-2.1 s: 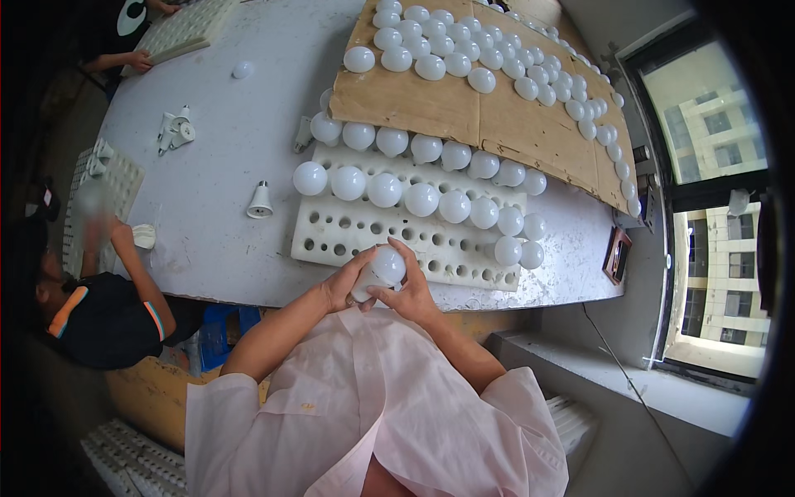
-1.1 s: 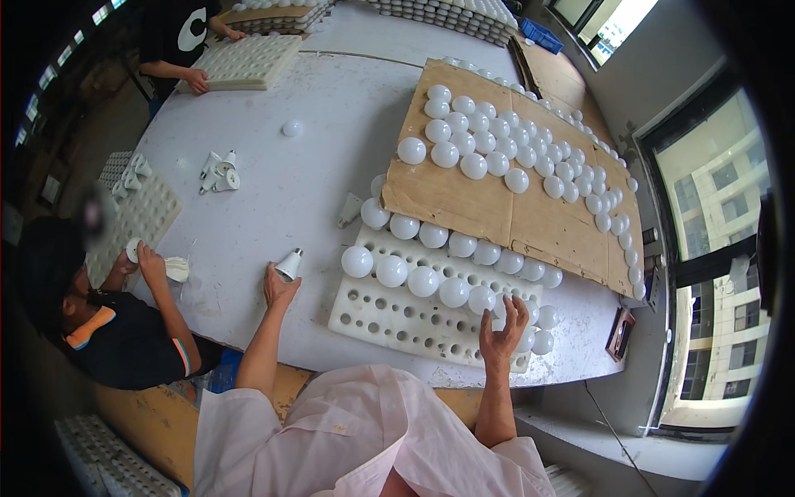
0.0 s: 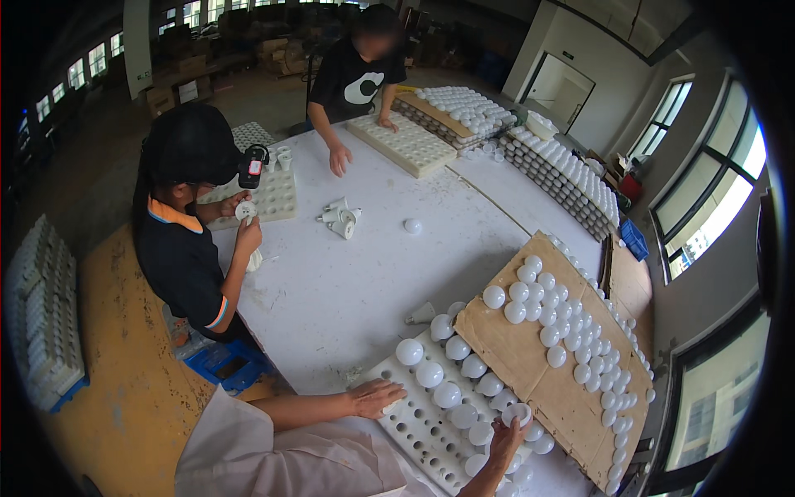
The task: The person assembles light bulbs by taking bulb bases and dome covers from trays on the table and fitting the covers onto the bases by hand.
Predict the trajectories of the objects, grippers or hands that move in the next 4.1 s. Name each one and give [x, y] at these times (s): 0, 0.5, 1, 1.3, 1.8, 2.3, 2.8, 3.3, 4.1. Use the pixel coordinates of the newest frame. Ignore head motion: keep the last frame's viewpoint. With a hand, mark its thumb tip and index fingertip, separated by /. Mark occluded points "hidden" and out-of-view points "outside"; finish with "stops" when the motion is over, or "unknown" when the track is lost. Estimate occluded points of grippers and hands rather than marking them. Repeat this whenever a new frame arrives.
white conical bulb base: [359, 378] [388, 397] [380, 404] [375, 416] [371, 420] [369, 423] [368, 432] [387, 442] hidden
white dome cover: [517, 416] [460, 429] [427, 427] [408, 426] [398, 430] [385, 430] [382, 446] [398, 452] [469, 452]
left hand: [385, 413]/[404, 393] [385, 411]/[389, 390] [379, 424]/[385, 404] [367, 437]/[376, 420] [364, 441]/[372, 425] [363, 443]/[369, 427] [375, 446]/[373, 428] [395, 452]/[376, 448] [370, 376]/[370, 362]
right hand: [519, 417]/[528, 405] [443, 434]/[472, 416] [404, 437]/[435, 416] [380, 441]/[412, 409] [374, 446]/[398, 412] [365, 442]/[383, 407] [366, 441]/[374, 425] [379, 448]/[392, 433] [454, 452]/[484, 444]

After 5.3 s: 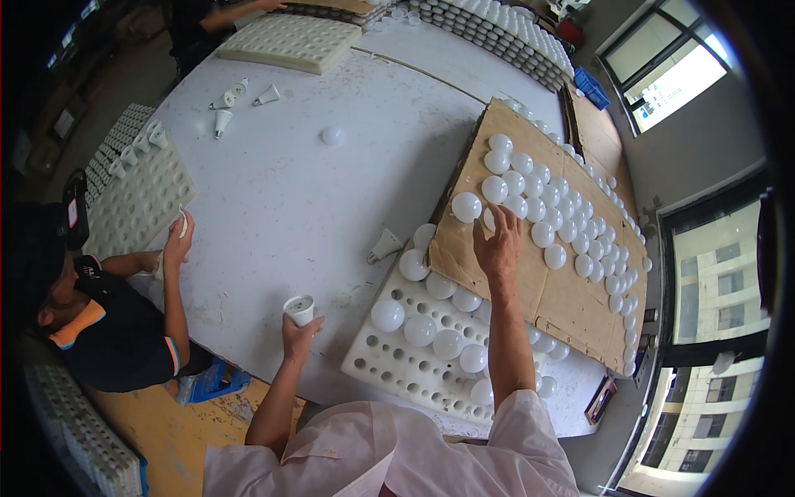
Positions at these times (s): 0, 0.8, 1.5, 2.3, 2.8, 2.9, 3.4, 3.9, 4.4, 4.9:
white conical bulb base: [299, 312] [433, 454] outside outside outside outside outside outside hidden hidden
white dome cover: [493, 217] [495, 332] [440, 397] [406, 406] [409, 407] [409, 408] [408, 419] [410, 404] [455, 368] [456, 371]
left hand: [320, 318]/[306, 308] [403, 400]/[404, 378] [406, 435]/[405, 409] [389, 436]/[383, 413] [405, 433]/[379, 403] [406, 434]/[378, 406] [401, 439]/[386, 412] [411, 420]/[402, 422] [285, 270]/[292, 270] [327, 322]/[326, 321]
right hand: [478, 225]/[489, 207] [492, 359]/[506, 315] [424, 435]/[436, 388] [396, 439]/[397, 397] [394, 430]/[397, 417] [395, 430]/[397, 416] [398, 438]/[397, 430] [400, 430]/[408, 412] [446, 387]/[455, 366] [448, 391]/[460, 376]

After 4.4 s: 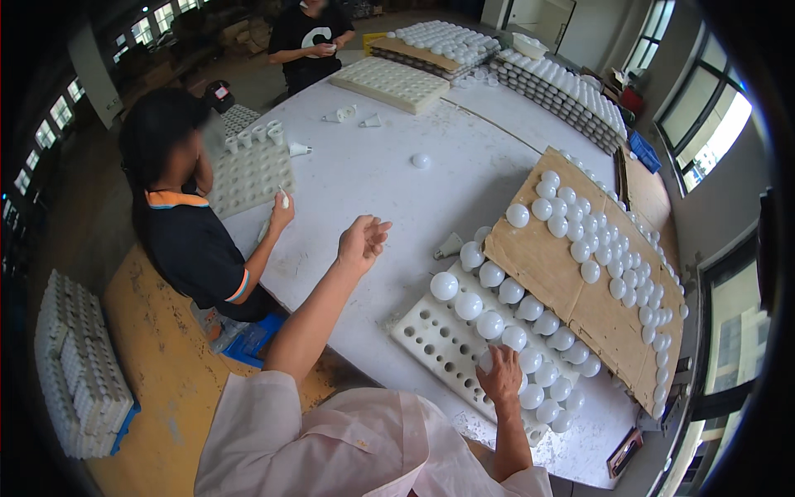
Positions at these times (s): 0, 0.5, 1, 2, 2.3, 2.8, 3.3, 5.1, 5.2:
white conical bulb base: [448, 246] [448, 246] [448, 246] [379, 282] [364, 303] [459, 327] [438, 336] hidden hidden
white dome cover: [517, 215] [517, 215] [517, 215] [518, 212] [523, 234] [493, 330] [472, 337] [435, 404] [436, 405]
left hand: [372, 219]/[377, 222] [388, 287]/[386, 291] [423, 265]/[418, 256] [387, 301]/[381, 294] [375, 322]/[375, 309] [453, 354]/[456, 337] [438, 360]/[442, 343] [431, 410]/[418, 386] [432, 412]/[420, 390]
right hand: [480, 370]/[491, 347] [482, 371]/[495, 352] [486, 369]/[498, 354] [512, 223]/[532, 204] [518, 235]/[533, 225] [489, 345]/[496, 308] [467, 353]/[470, 312] [423, 404]/[421, 386] [424, 405]/[422, 388]

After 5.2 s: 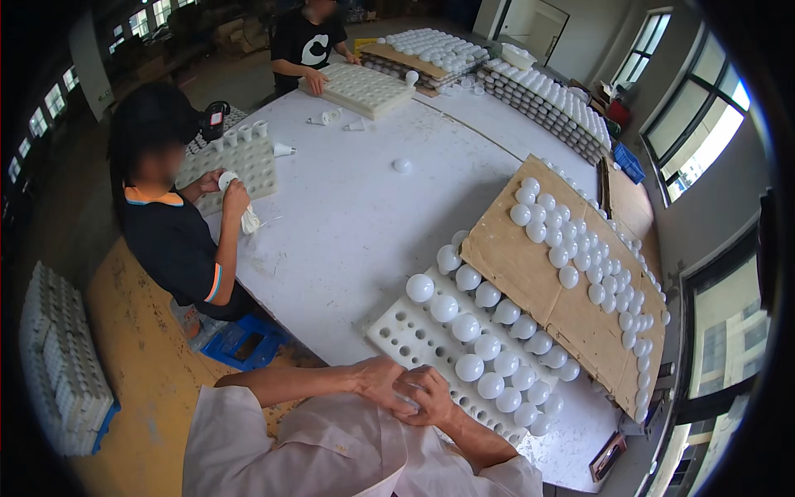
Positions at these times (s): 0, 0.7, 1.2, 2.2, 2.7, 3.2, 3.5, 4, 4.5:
white conical bulb base: hidden [391, 370] [457, 362] hidden hidden hidden hidden hidden hidden
white dome cover: [411, 403] [415, 368] [465, 347] [451, 344] stops
white conical bulb base: hidden [278, 210] [278, 210] [389, 232] [342, 279] [432, 310] [460, 343] [439, 349] [424, 358]
white dome cover: [569, 277] [569, 277] [569, 277] [569, 277] [571, 279] [493, 334] [470, 366] [454, 369] [432, 377]
left hand: [408, 410]/[396, 389] [411, 358]/[404, 375] [377, 349]/[373, 351] [383, 255]/[374, 239] [357, 310]/[352, 303] [410, 348]/[414, 338] [430, 382]/[433, 367] [420, 386]/[422, 372] [410, 391]/[409, 373]
right hand: [400, 403]/[397, 385] [395, 383]/[423, 351] [443, 357]/[475, 334] [531, 323]/[548, 307] [564, 280]/[582, 275] [490, 348]/[499, 316] [451, 386]/[471, 347] [434, 392]/[452, 352] [416, 397]/[429, 354]

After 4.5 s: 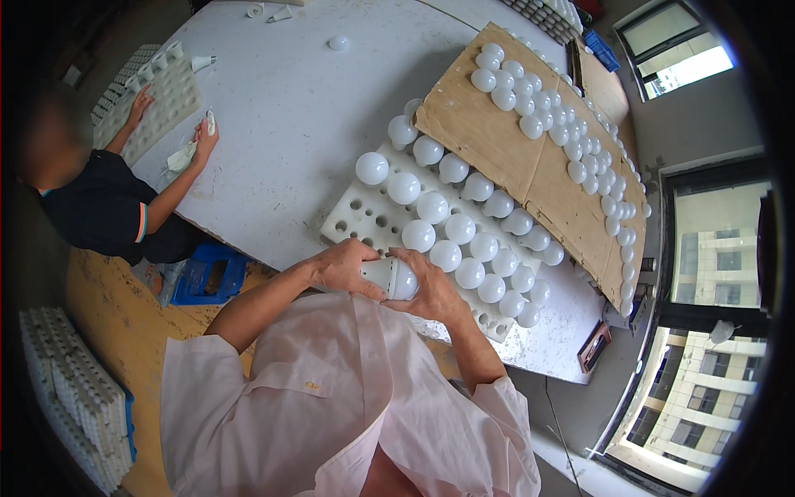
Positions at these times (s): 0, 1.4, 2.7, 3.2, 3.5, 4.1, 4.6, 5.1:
white conical bulb base: [379, 276] [339, 246] hidden hidden hidden hidden hidden hidden
white dome cover: [401, 281] [387, 252] [378, 205] stops
white foam tray with holes: [439, 232] [439, 232] [439, 232] [437, 240] [435, 237] [415, 228] stops
left hand: [379, 301]/[375, 276] [374, 237]/[383, 265] [328, 220]/[324, 210] [343, 231]/[337, 222] [336, 230]/[330, 223] [317, 227]/[310, 221] stops
right hand: [388, 305]/[394, 253] [374, 273]/[400, 234] [408, 249]/[416, 219] [514, 338]/[515, 339] [504, 325]/[498, 326] [493, 315]/[490, 315] [528, 326]/[538, 327] [530, 153]/[548, 144]

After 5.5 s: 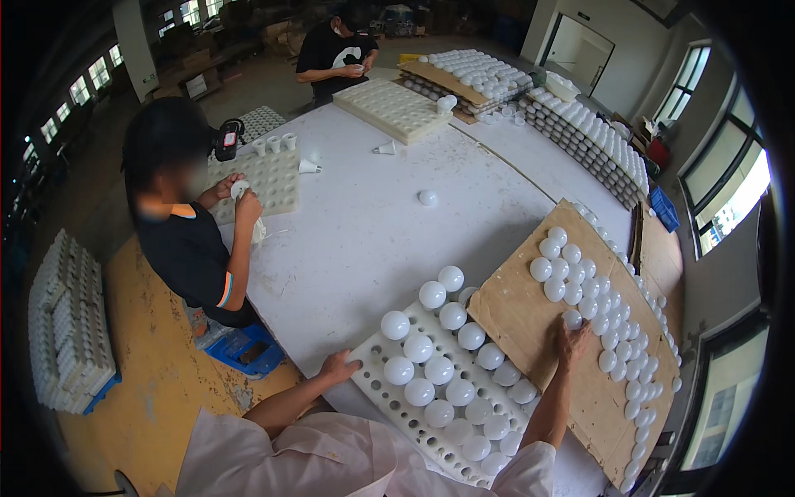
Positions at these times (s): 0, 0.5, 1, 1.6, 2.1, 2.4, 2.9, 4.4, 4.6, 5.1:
white conical bulb base: hidden [297, 243] [297, 243] [323, 289] [346, 325] [348, 314] [397, 430] [392, 440] [394, 446] [402, 451]
white dome cover: [571, 319] [570, 345] [538, 394] [490, 472] [466, 460] [464, 442] [436, 442] [404, 454] [404, 459] [417, 461]
left hand: [360, 363]/[354, 355] [363, 364]/[357, 353] [341, 318]/[344, 306] [368, 311]/[388, 314] [343, 319]/[348, 317] [341, 325]/[348, 307] [388, 445]/[405, 433] [385, 457]/[384, 439] [392, 460]/[388, 443] [406, 452]/[394, 454]
right hand: [564, 322]/[588, 319] [560, 347]/[581, 341] [542, 394]/[551, 384] [481, 472]/[509, 466] [465, 465]/[488, 450] [453, 451]/[482, 425] [441, 456]/[448, 417] [384, 448]/[404, 426] [390, 451]/[399, 439] [396, 461]/[432, 446]

